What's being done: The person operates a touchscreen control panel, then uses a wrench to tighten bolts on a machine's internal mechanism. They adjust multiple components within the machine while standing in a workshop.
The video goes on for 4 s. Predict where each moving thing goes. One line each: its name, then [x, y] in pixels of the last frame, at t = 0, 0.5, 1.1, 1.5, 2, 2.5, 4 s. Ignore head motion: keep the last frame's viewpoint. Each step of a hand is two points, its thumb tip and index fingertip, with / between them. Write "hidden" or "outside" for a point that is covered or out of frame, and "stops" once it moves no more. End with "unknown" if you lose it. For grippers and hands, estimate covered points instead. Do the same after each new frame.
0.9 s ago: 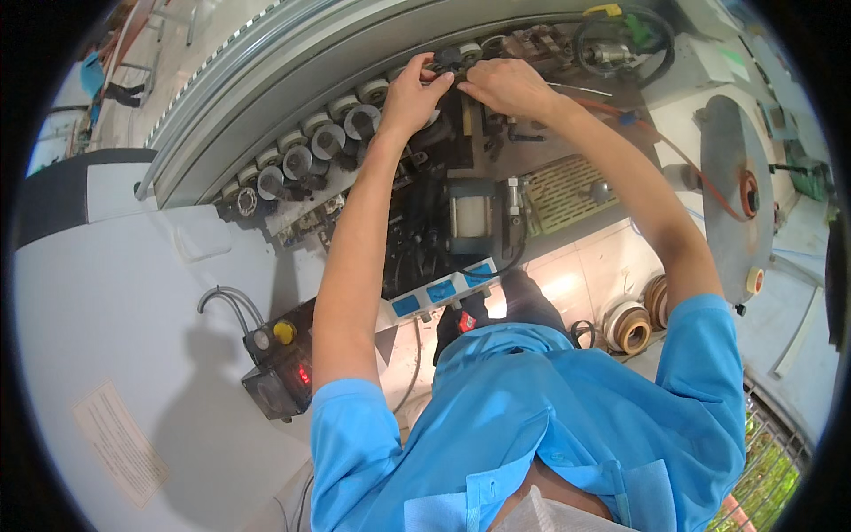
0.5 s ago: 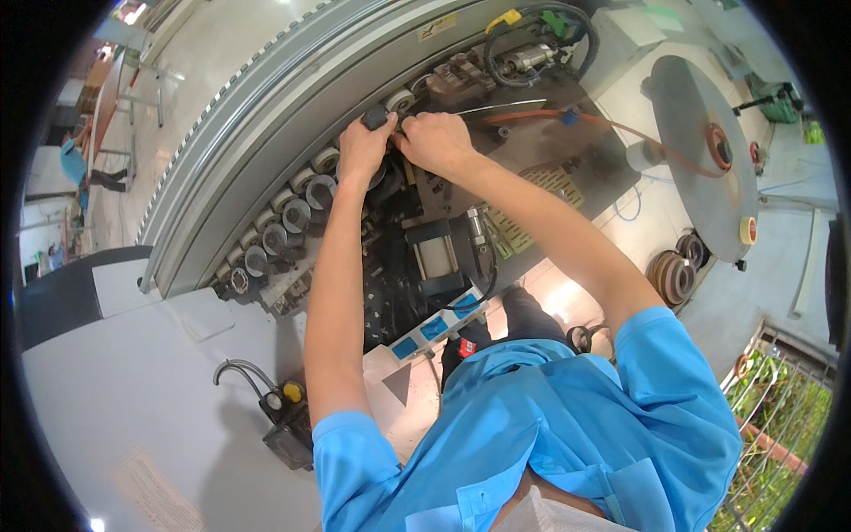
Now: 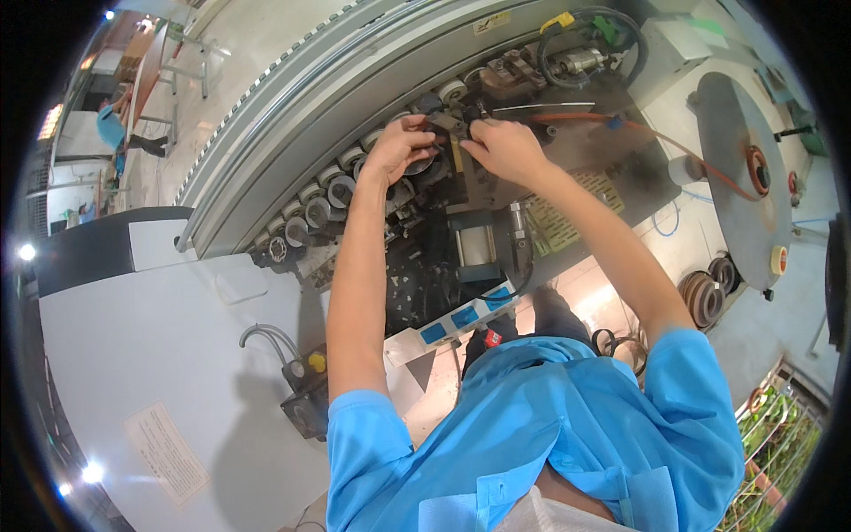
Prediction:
left hand: [432, 128]/[429, 119] [443, 141]/[439, 141] [432, 126]/[436, 127] [430, 129]/[432, 123] [444, 144]/[426, 124] [443, 144]/[429, 134] [443, 142]/[430, 136]
right hand: [465, 144]/[483, 143] [495, 201]/[504, 200] [506, 230]/[510, 225] [517, 234]/[521, 230] [515, 243]/[518, 239] [522, 230]/[526, 227] [511, 239]/[512, 234]

